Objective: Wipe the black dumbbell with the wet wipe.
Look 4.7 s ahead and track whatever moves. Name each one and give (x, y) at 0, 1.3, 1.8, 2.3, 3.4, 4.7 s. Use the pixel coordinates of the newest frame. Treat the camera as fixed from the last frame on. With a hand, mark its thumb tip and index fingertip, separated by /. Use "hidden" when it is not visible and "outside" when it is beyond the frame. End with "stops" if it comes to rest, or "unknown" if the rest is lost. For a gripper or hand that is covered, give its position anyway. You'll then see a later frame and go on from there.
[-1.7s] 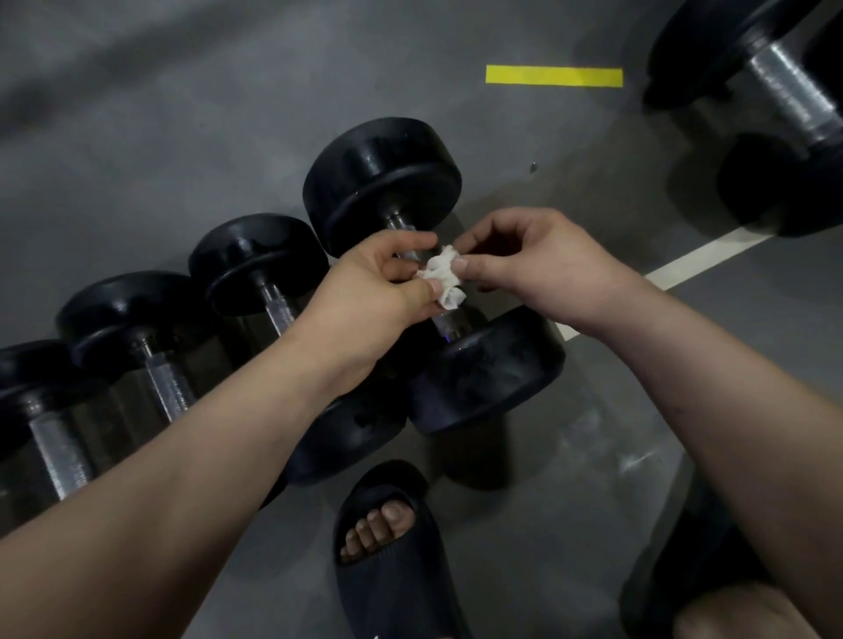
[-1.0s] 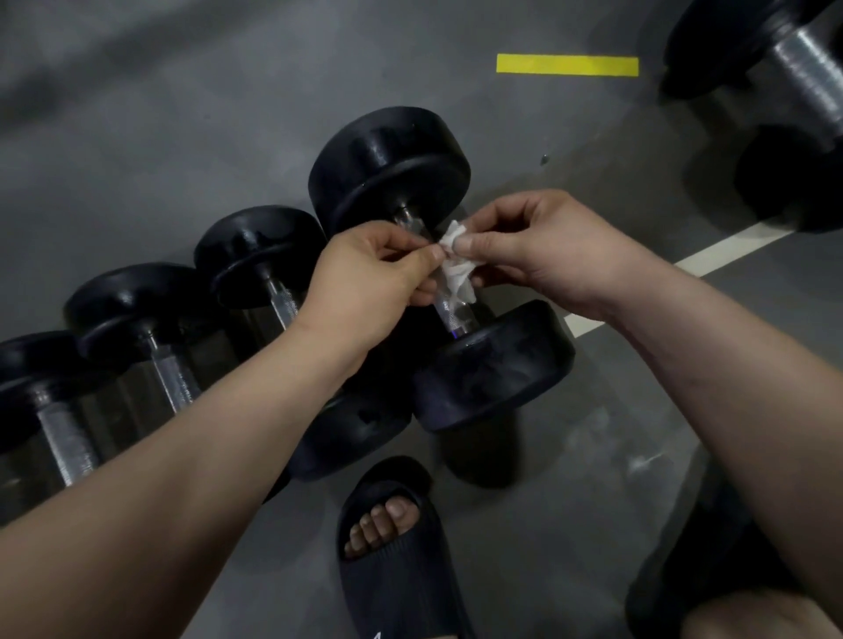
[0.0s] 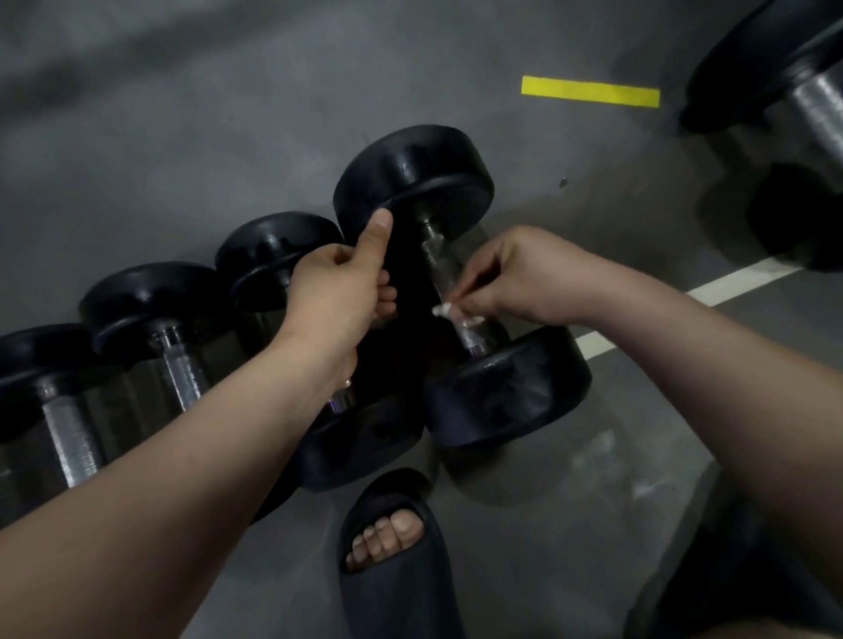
white wet wipe: (448, 312) (481, 332) (485, 331) (477, 341) (476, 320) (437, 229)
left hand: (379, 207)/(382, 258) (456, 349)/(425, 376) (468, 381)/(425, 381) (465, 380)/(422, 382) stops
right hand: (451, 309)/(449, 300) (485, 344)/(495, 339) (491, 342)/(500, 329) (492, 346)/(478, 347) (481, 334)/(490, 318) (419, 234)/(440, 245)

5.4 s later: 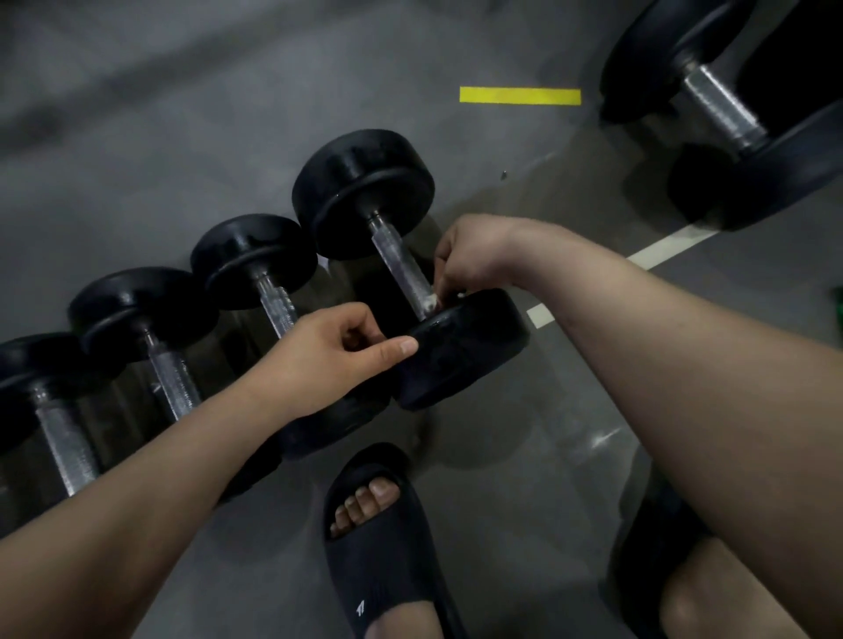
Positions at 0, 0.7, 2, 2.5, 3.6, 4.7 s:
white wet wipe: (431, 304) (647, 116) (743, 58) (734, 76) (711, 148) (727, 134)
left hand: (413, 340)/(375, 354) (647, 95)/(613, 85) (668, 67)/(684, 78) (703, 34)/(695, 67) (690, 106)/(698, 99) (740, 126)/(690, 134)
right hand: (437, 299)/(439, 294) (663, 116)/(667, 84) (769, 35)/(784, 33) (741, 51)/(738, 56) (738, 158)/(743, 115) (749, 113)/(729, 142)

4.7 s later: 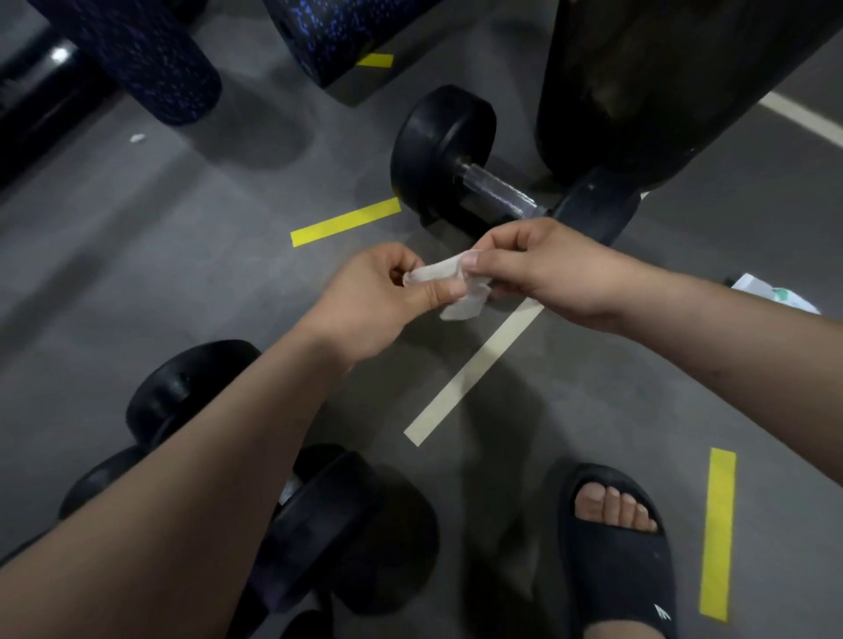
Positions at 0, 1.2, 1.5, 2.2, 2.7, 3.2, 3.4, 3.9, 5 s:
white wet wipe: (456, 282) (468, 255) (476, 259) (465, 242) (492, 151) (477, 169) (479, 169) (489, 180) (514, 194)
left hand: (458, 279)/(424, 292) (450, 251)/(456, 262) (464, 267)/(459, 269) (421, 287)/(467, 265) (403, 195)/(397, 177) (429, 157)/(388, 123) (426, 163)/(389, 125) (424, 168)/(388, 129) (425, 175)/(392, 169)
right hand: (463, 262)/(469, 279) (481, 257)/(490, 249) (501, 241)/(502, 237) (460, 252)/(465, 246) (496, 152)/(485, 152) (480, 164)/(475, 164) (483, 166)/(476, 167) (483, 176)/(488, 171) (515, 198)/(511, 187)

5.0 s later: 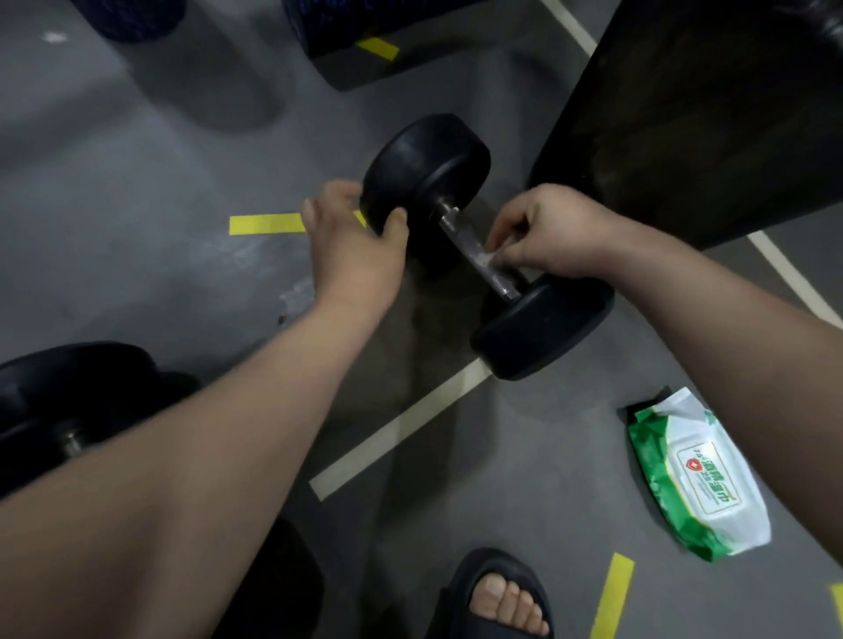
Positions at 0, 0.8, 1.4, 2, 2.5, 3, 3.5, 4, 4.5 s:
white wet wipe: (490, 260) (449, 241) (520, 278) (522, 280) (462, 227) (465, 250) (447, 240) (456, 247) (463, 266)
black dumbbell with chrome handle: (479, 254) (488, 258) (484, 251) (484, 251) (487, 259) (471, 265) (467, 268) (466, 269) (460, 272)
left hand: (399, 211)/(363, 191) (449, 256)/(445, 245) (503, 286)/(494, 298) (491, 289)/(495, 285) (445, 234)/(449, 202) (444, 272)/(459, 236) (430, 259)/(436, 231) (430, 264)/(455, 227) (449, 263)/(448, 269)
right hand: (490, 264)/(489, 251) (557, 267)/(548, 266) (563, 270)/(550, 265) (560, 273)/(548, 267) (561, 270)/(586, 236) (511, 311)/(551, 270) (491, 336)/(545, 269) (488, 341)/(540, 273) (480, 345)/(533, 278)

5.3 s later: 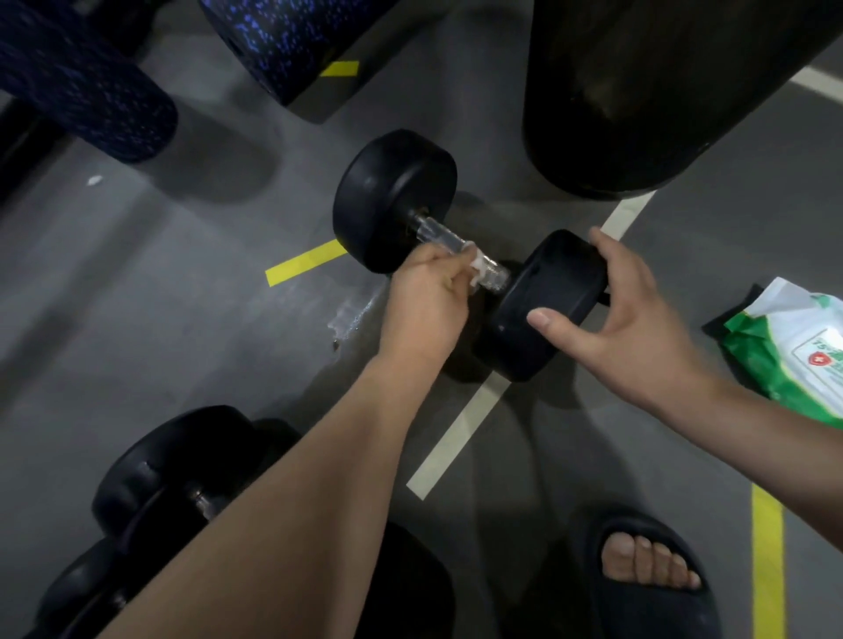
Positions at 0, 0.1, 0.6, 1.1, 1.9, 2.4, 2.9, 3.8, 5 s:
white wet wipe: (474, 264) (474, 263) (480, 277) (424, 263) (412, 271) (446, 292) (455, 307) (421, 279) (371, 285)
black dumbbell with chrome handle: (460, 253) (456, 257) (442, 269) (443, 282) (432, 294) (430, 294) (428, 296) (428, 299) (403, 331)
left hand: (468, 267)/(475, 248) (467, 272)/(475, 256) (472, 292)/(478, 281) (408, 270)/(415, 251) (387, 278)/(395, 259) (421, 308)/(437, 270) (445, 303)/(441, 299) (405, 294)/(410, 288) (366, 323)/(354, 267)
right hand: (538, 315)/(595, 229) (526, 330)/(589, 235) (524, 327)/(563, 244) (510, 337)/(552, 241) (482, 372)/(539, 263) (483, 371)/(536, 264) (484, 376)/(535, 269) (501, 365)/(531, 272) (470, 436)/(485, 337)

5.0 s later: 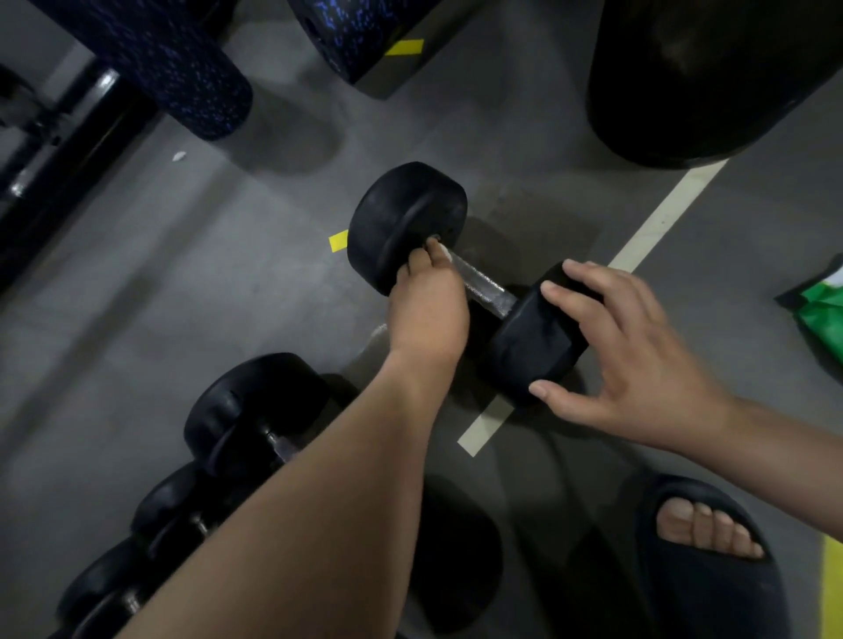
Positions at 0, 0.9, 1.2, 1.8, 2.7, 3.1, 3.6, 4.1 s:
white wet wipe: (436, 242) (502, 291) (475, 283) (503, 298) (451, 296) (440, 288) (429, 287) (455, 323)
black dumbbell with chrome handle: (472, 279) (467, 282) (465, 286) (461, 281) (446, 306) (443, 312) (439, 320) (428, 330)
left hand: (430, 279)/(420, 225) (470, 320)/(500, 278) (450, 309)/(469, 258) (499, 300)/(500, 300) (452, 285)/(450, 281) (440, 281)/(440, 277) (419, 299)/(432, 277) (436, 328)/(453, 311)
right hand: (534, 381)/(551, 287) (554, 344)/(585, 258) (549, 354)/(582, 263) (548, 351)/(581, 268) (510, 404)/(543, 303) (513, 399)/(535, 314) (505, 415)/(523, 325) (527, 383)/(535, 322)

